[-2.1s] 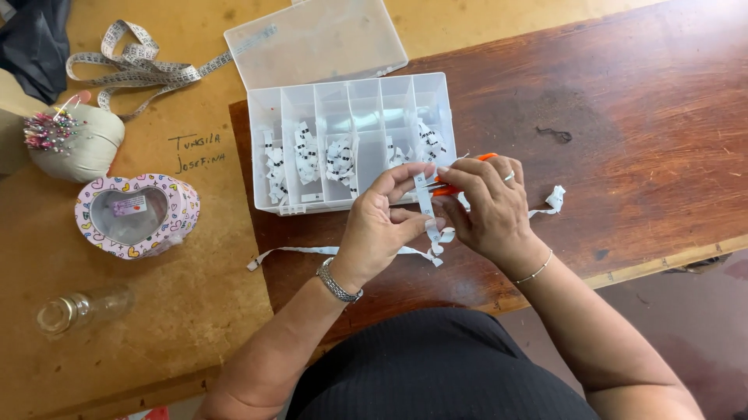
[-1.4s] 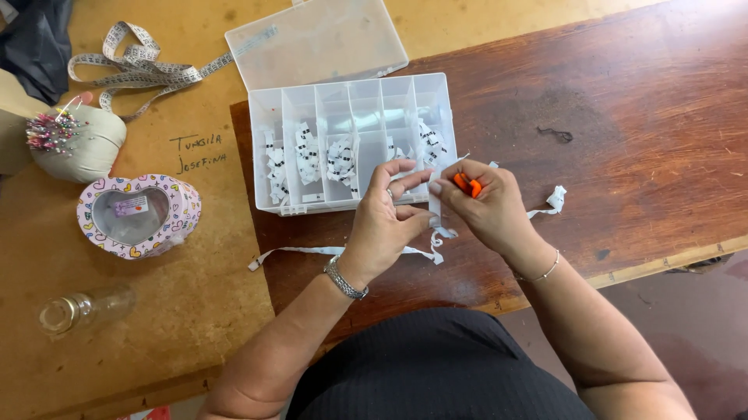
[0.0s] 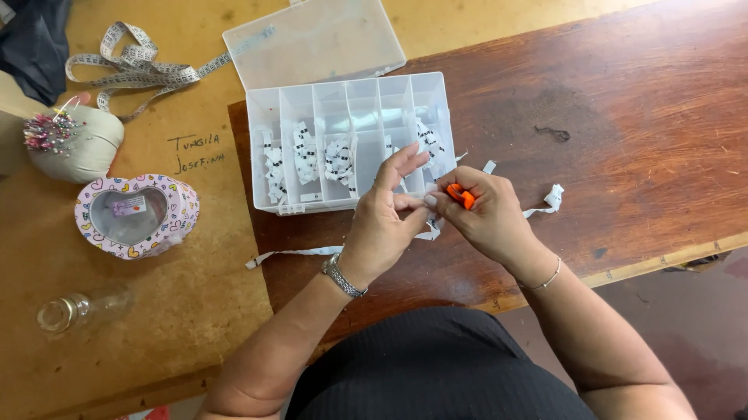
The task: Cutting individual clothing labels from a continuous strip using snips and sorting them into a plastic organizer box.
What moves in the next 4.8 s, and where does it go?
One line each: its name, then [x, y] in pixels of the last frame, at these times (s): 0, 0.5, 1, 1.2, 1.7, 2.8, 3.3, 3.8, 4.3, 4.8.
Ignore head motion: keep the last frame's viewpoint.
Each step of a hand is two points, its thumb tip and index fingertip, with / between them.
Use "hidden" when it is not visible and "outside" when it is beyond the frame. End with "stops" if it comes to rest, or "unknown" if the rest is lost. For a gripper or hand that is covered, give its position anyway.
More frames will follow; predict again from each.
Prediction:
orange thread snips: [460, 196] [616, 158] [482, 215] [497, 207] [478, 192] [461, 182] [460, 194] [469, 181] stops
long white label strip: [423, 233] [462, 210] [381, 227] [357, 243] [324, 261] [410, 232] [427, 220] [428, 230] [417, 225] [431, 239]
left hand: [432, 209]/[417, 144] [334, 290]/[358, 263] [392, 254]/[374, 239] [437, 249]/[431, 257] [432, 225]/[434, 192] [428, 215]/[417, 157] [432, 214]/[417, 180] [434, 224]/[428, 174] [423, 214]/[405, 155] [436, 230]/[424, 211]
right hand: [429, 197]/[432, 199] [609, 124]/[610, 140] [438, 211]/[448, 223] [451, 199]/[456, 210] [460, 202]/[470, 171] [445, 187]/[453, 167] [437, 199]/[436, 204] [449, 190]/[461, 161] [444, 187]/[456, 165] [433, 180]/[431, 184]

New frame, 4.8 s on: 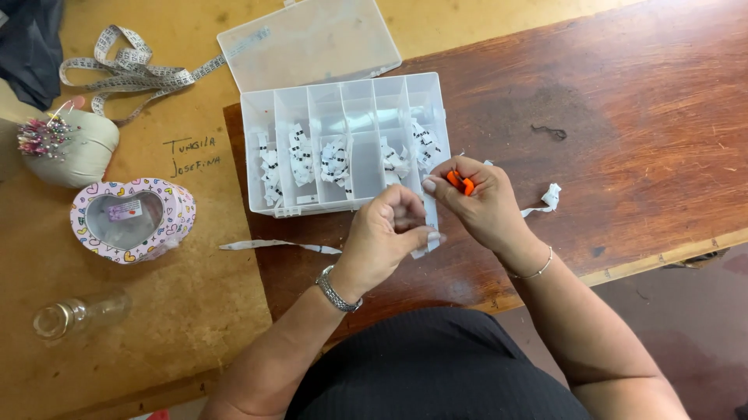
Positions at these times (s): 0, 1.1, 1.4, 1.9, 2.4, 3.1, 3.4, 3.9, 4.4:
orange thread snips: [460, 183] [471, 199] [467, 200] [464, 194] [449, 188] [471, 191] [462, 178] [450, 193] [464, 188]
long white label strip: [429, 240] [411, 239] [432, 244] [426, 238] [428, 236] [432, 237] [429, 234] [428, 233] [435, 226]
left hand: [433, 232]/[422, 212] [420, 211]/[401, 151] [435, 235]/[416, 201] [431, 227]/[425, 175] [434, 227]/[420, 168] [436, 228]/[419, 190] [437, 231]/[436, 188] [427, 224]/[421, 161] [432, 227]/[416, 185]
right hand: [430, 181]/[428, 185] [434, 205]/[453, 180] [438, 199]/[436, 206] [447, 202]/[453, 177] [430, 195]/[435, 170] [439, 195]/[438, 202] [451, 182]/[454, 151] [440, 196]/[440, 180] [434, 189]/[432, 193]

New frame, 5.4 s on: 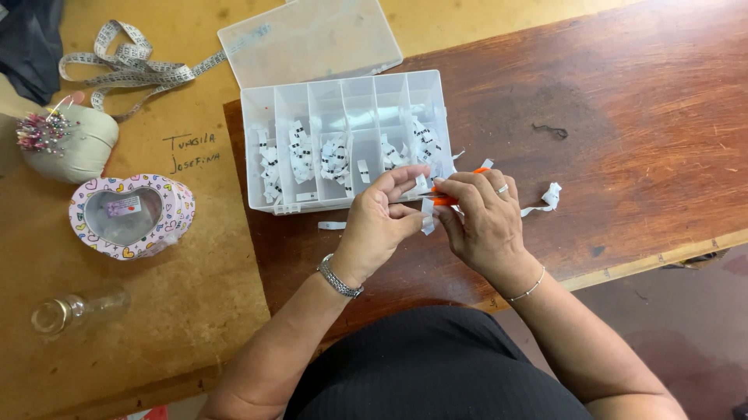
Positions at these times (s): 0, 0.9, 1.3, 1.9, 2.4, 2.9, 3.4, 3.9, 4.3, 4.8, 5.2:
orange thread snips: [448, 194] [461, 188] [466, 194] [466, 201] [457, 184] [454, 199] [459, 204] [455, 173] [456, 186] [448, 183] [440, 182]
long white label strip: [428, 222] [435, 232] [428, 233] [417, 231] [435, 232] [430, 230] [415, 233] [428, 226] stops
left hand: [425, 218]/[420, 165] [439, 236]/[431, 218] [433, 230]/[429, 179] [423, 217]/[399, 145] [441, 236]/[437, 209] [430, 229]/[428, 178] [420, 220]/[401, 145] [428, 222]/[427, 169] [421, 216]/[422, 161] stops
right hand: [433, 203]/[438, 182] [427, 188]/[428, 192] [447, 203]/[455, 176] [435, 204]/[444, 188] [428, 181]/[429, 182] [442, 206]/[442, 182] [431, 205]/[431, 198] [427, 175]/[430, 154] [445, 192]/[445, 167] [435, 189]/[437, 163] [427, 188]/[426, 170]

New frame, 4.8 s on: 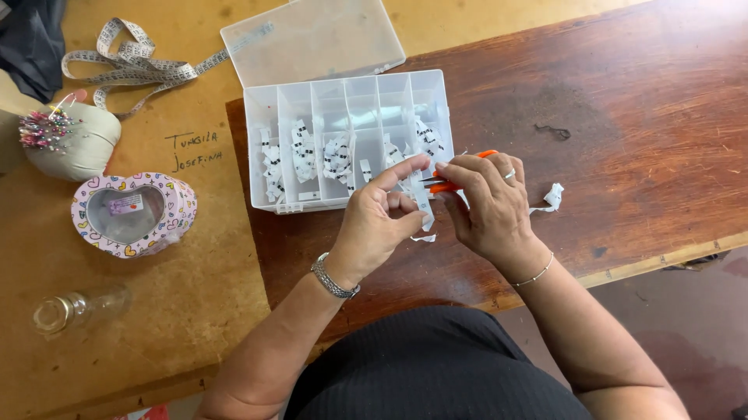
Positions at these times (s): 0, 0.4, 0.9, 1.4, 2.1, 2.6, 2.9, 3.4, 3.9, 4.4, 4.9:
orange thread snips: [450, 182] [442, 182] [450, 197] [459, 184] [464, 186] [469, 176] [458, 197] [448, 193] [465, 184] [462, 186] [464, 192]
long white label strip: [427, 218] [427, 221] [423, 223] [425, 215] [423, 200] [425, 211] [429, 209] [426, 210] [419, 220] [428, 212] [426, 206]
left hand: [425, 219]/[426, 155] [423, 219]/[424, 156] [423, 220]/[386, 133] [426, 221]/[407, 178] [421, 213]/[409, 208] [433, 229]/[435, 184] [435, 227]/[432, 174] [432, 223]/[423, 168] [423, 211]/[400, 149] [429, 230]/[418, 212] [434, 233]/[423, 172]
right hand: [437, 188]/[439, 163] [430, 188]/[428, 170] [432, 180]/[430, 179] [422, 188]/[424, 190] [423, 182]/[426, 188] [457, 180]/[459, 150] [442, 207]/[451, 178] [433, 203]/[436, 180] [447, 185]/[460, 162] [427, 188]/[427, 193] [442, 202]/[454, 175]

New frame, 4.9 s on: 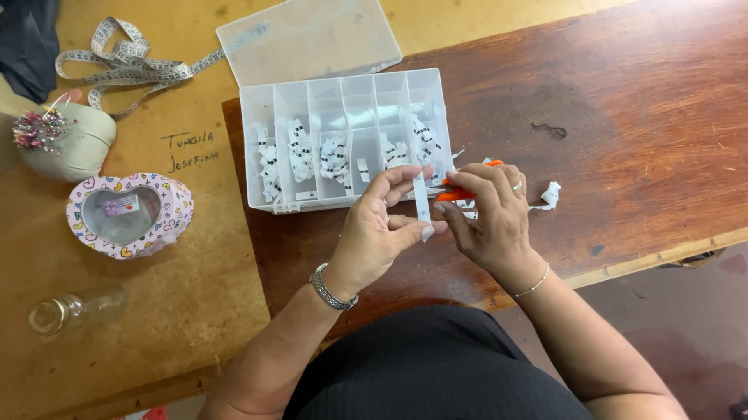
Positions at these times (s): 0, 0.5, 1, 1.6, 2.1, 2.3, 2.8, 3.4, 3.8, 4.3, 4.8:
orange thread snips: [460, 189] [444, 189] [440, 191] [454, 204] [449, 167] [459, 176] [448, 180] [456, 199] [461, 188] [462, 184] [446, 184]
long white label strip: [422, 203] [422, 211] [420, 215] [420, 217] [421, 223] [418, 215] [424, 218] [423, 225] [428, 211] stops
left hand: [431, 230]/[420, 169] [428, 228]/[416, 169] [427, 232]/[414, 168] [423, 219]/[394, 147] [428, 226]/[429, 187] [423, 223]/[414, 161] [428, 229]/[419, 160] [420, 221]/[400, 147] [428, 227]/[414, 192] [429, 228]/[422, 172] [431, 229]/[418, 167]
right hand: [439, 199]/[450, 172] [426, 199]/[432, 178] [425, 200]/[432, 180] [426, 207]/[422, 206] [428, 173]/[434, 142] [440, 185]/[450, 155] [430, 187]/[438, 163] [426, 202]/[437, 199] [429, 192]/[433, 198] [442, 194]/[451, 167] [429, 193]/[435, 166]

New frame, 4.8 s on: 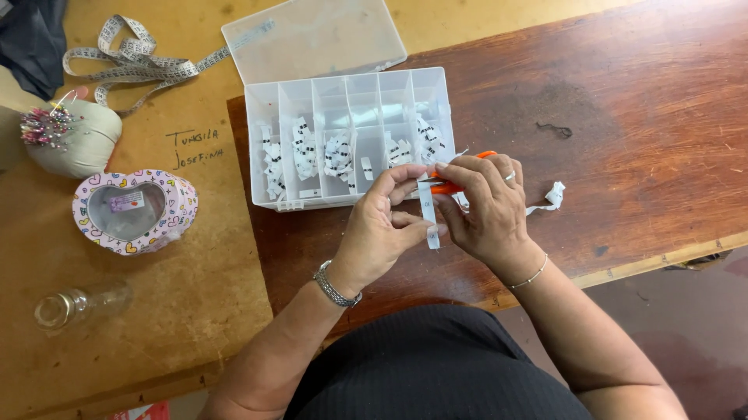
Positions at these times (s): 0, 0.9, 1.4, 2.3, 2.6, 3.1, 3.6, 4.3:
orange thread snips: [450, 182] [466, 187] [464, 187] [466, 188] [471, 195] [492, 205] [500, 216] [498, 225]
long white label strip: [428, 210] [433, 202] [429, 206] [424, 200] [424, 192] hidden hidden hidden
small cut white label: [367, 168] [367, 168] [367, 168] [367, 168] [367, 168] [367, 168] [373, 167] [382, 165]
left hand: [434, 227]/[422, 165] [428, 220]/[414, 196] [436, 229]/[429, 168] [424, 208]/[408, 145] [418, 192]/[414, 142] [366, 147]/[373, 128] [363, 160]/[371, 160] [376, 170]/[376, 171]
right hand: [433, 192]/[439, 164] [436, 187]/[436, 193] [446, 195]/[453, 170] [449, 194]/[457, 169] [454, 205]/[462, 177] [473, 215]/[480, 185] [480, 227]/[486, 198] [477, 235]/[483, 208]

